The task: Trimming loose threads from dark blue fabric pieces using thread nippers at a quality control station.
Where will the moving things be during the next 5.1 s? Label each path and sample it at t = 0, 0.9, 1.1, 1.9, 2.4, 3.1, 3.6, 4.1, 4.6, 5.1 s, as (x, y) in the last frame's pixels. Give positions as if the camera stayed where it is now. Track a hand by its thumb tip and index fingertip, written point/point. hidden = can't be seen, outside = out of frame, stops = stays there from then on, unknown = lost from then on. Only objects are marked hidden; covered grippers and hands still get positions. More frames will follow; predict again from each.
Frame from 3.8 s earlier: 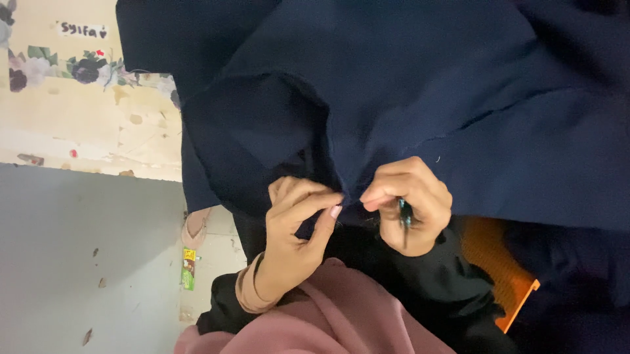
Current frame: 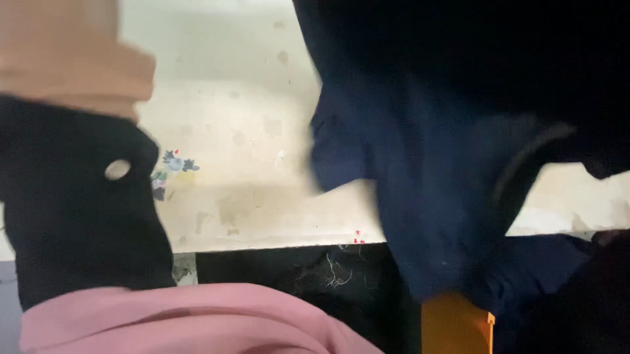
dark blue button-up shirt: (453, 128) (338, 151) (333, 143) (328, 145) (362, 159) (328, 166) (318, 171) (305, 175) stops
teal and black thread nippers: hidden (457, 191) (429, 144) (326, 273) (331, 266) (328, 274) (321, 285) (350, 253) (312, 234) (321, 240)
left hand: (136, 103)/(137, 97) (247, 158)/(230, 124) (257, 119)/(238, 97) (208, 108)/(207, 99) (279, 147)/(277, 156) (242, 198)/(213, 165) (182, 231)/(158, 233) (285, 238)/(292, 246) (289, 247)/(290, 257) (310, 269)/(307, 273)
right hand: (610, 195)/(611, 187) (442, 181)/(437, 166) (413, 140)/(405, 130) (333, 251)/(309, 248) (350, 253)/(315, 232) (334, 248)/(312, 249) (329, 261)/(304, 262) (325, 262)/(340, 226) (302, 237)/(300, 228) (313, 248)/(316, 235)

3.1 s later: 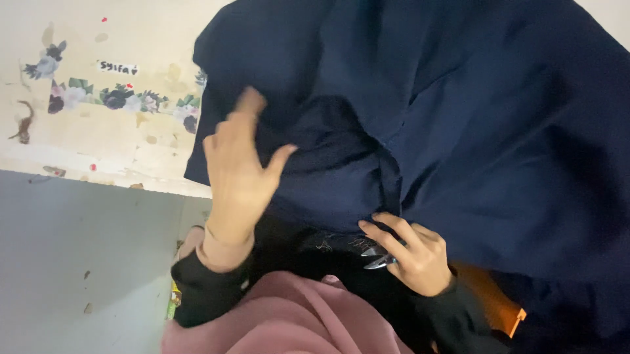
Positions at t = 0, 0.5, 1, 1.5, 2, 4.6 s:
dark blue button-up shirt: (413, 128) (389, 127) (383, 135) (379, 135) (383, 138) (474, 99)
teal and black thread nippers: (380, 258) (366, 264) (415, 244) (378, 216) (387, 225) hidden
left hand: (292, 148)/(262, 99) (220, 185)/(190, 185) (343, 214)/(347, 222) (348, 228)/(344, 236) (370, 261)/(363, 261) outside
right hand: (392, 229)/(365, 225) (378, 238)/(350, 234) (381, 245)/(408, 207) (363, 215)/(364, 206) (374, 232)/(383, 218) (613, 314)/outside

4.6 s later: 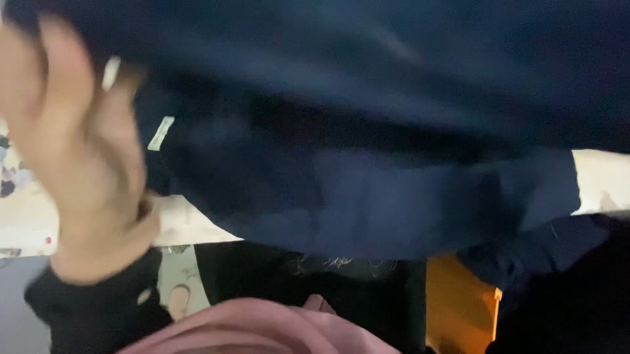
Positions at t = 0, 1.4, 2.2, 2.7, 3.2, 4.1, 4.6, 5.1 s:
dark blue button-up shirt: (364, 113) (362, 166) (377, 171) (387, 174) (381, 173) (347, 159) (350, 159) (353, 158)
teal and black thread nippers: hidden (477, 252) (487, 308) (451, 271) (431, 260) (475, 237) (481, 174) (488, 105)
left hand: (92, 69)/(79, 29) (174, 184)/(160, 210) (413, 263)/(414, 252) (431, 240)/(433, 240) (431, 247)/(429, 248) (369, 308)/(399, 295) (279, 221)/(273, 204) (237, 41)/(219, 7)
right hand: (546, 271)/(570, 248) (448, 236)/(449, 238) (466, 292)/(454, 292) (443, 274)/(432, 252) (442, 260)/(432, 264) (454, 230)/(474, 202) unknown

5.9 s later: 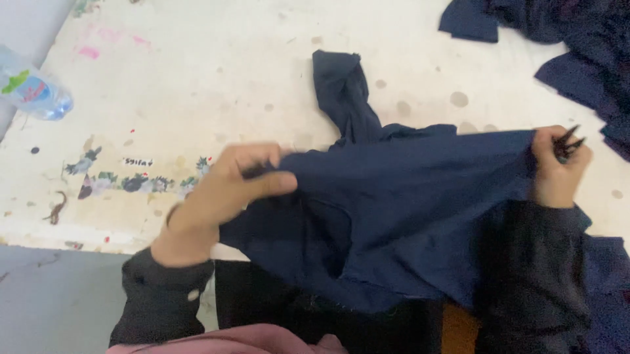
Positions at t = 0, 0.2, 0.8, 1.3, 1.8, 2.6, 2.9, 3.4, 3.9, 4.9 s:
dark blue button-up shirt: (384, 202) (381, 212) (404, 210) (398, 213) (395, 214) (397, 215) (398, 214) (394, 212) (398, 214) (362, 225)
teal and black thread nippers: (566, 146) (563, 168) (424, 277) (412, 269) (403, 275) (433, 270) (419, 262) (455, 249) (432, 241) (509, 210)
left hand: (296, 177)/(265, 180) (310, 226)/(278, 232) (372, 261)/(371, 268) (362, 269)/(358, 283) (363, 271)/(362, 279) (332, 251)/(339, 265) (332, 254)/(339, 269) (318, 243)/(327, 262) (277, 218)/(266, 229) (223, 167)/(207, 179)
right hand: (540, 131)/(546, 136) (534, 156)/(531, 165) (398, 251)/(382, 257) (391, 277)/(404, 256) (382, 278)/(396, 264) (408, 256)/(407, 241) (398, 241)/(384, 252) (420, 241)/(413, 250) (404, 250)/(403, 232) (484, 212)/(489, 200)

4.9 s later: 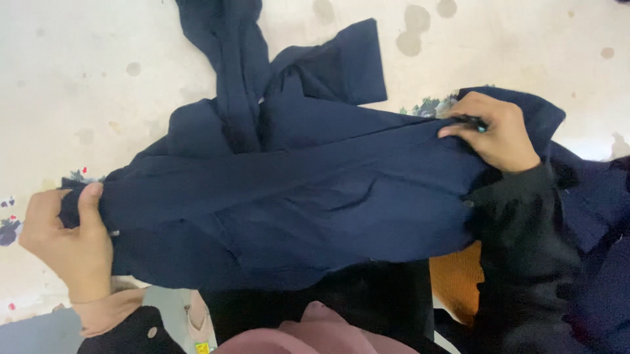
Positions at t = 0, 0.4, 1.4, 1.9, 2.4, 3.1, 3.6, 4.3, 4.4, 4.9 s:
dark blue button-up shirt: (305, 187) (304, 188) (396, 154) (263, 72) (290, 130) (307, 143) (315, 152) (322, 156) stops
teal and black thread nippers: (470, 122) (499, 101) outside outside (579, 218) (576, 261) (481, 264) (466, 248) stops
left hand: (95, 181)/(82, 203) (97, 180)/(86, 194) (159, 47)/(171, 16) unknown
right hand: (441, 132)/(445, 115) (484, 90)/(495, 64) outside outside (571, 199)/(567, 188) (539, 226)/(565, 222) (464, 227)/(451, 235) (446, 251)/(461, 241) (447, 253)/(461, 244) (450, 253)/(458, 249)

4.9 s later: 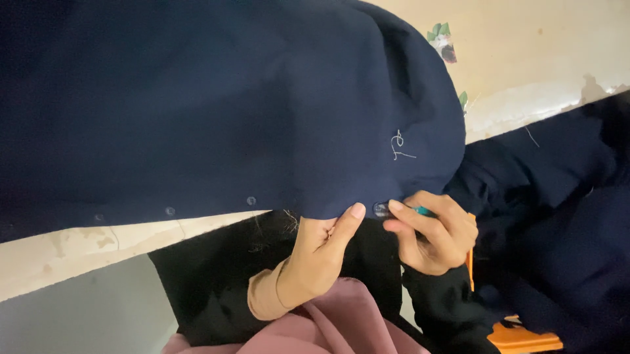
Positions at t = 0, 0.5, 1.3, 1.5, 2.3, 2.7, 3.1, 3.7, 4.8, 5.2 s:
dark blue button-up shirt: (236, 108) (232, 113) (207, 131) (207, 132) (196, 143) (181, 150) (172, 152) (168, 153) (187, 145) (172, 152)
teal and black thread nippers: (404, 210) (430, 227) (328, 238) (331, 240) (301, 237) (277, 251) (282, 285) (289, 288) (232, 253) (251, 303)
left hand: (358, 205)/(372, 180) (309, 211)/(311, 194) (287, 223)/(267, 182) (287, 224)/(266, 183) (224, 236)/(196, 201) (225, 238)/(207, 201) (239, 239)/(214, 200) (235, 234)/(224, 198) (201, 238)/(186, 201) (194, 248)/(188, 202)
right hand: (388, 212)/(396, 207) (415, 197)/(397, 195) (312, 244)/(313, 232) (323, 234)/(316, 239) (287, 248)/(290, 228) (265, 253)/(262, 243) (260, 252)/(250, 248) (273, 239)/(262, 240) (217, 256)/(209, 250) (225, 272)/(215, 264)

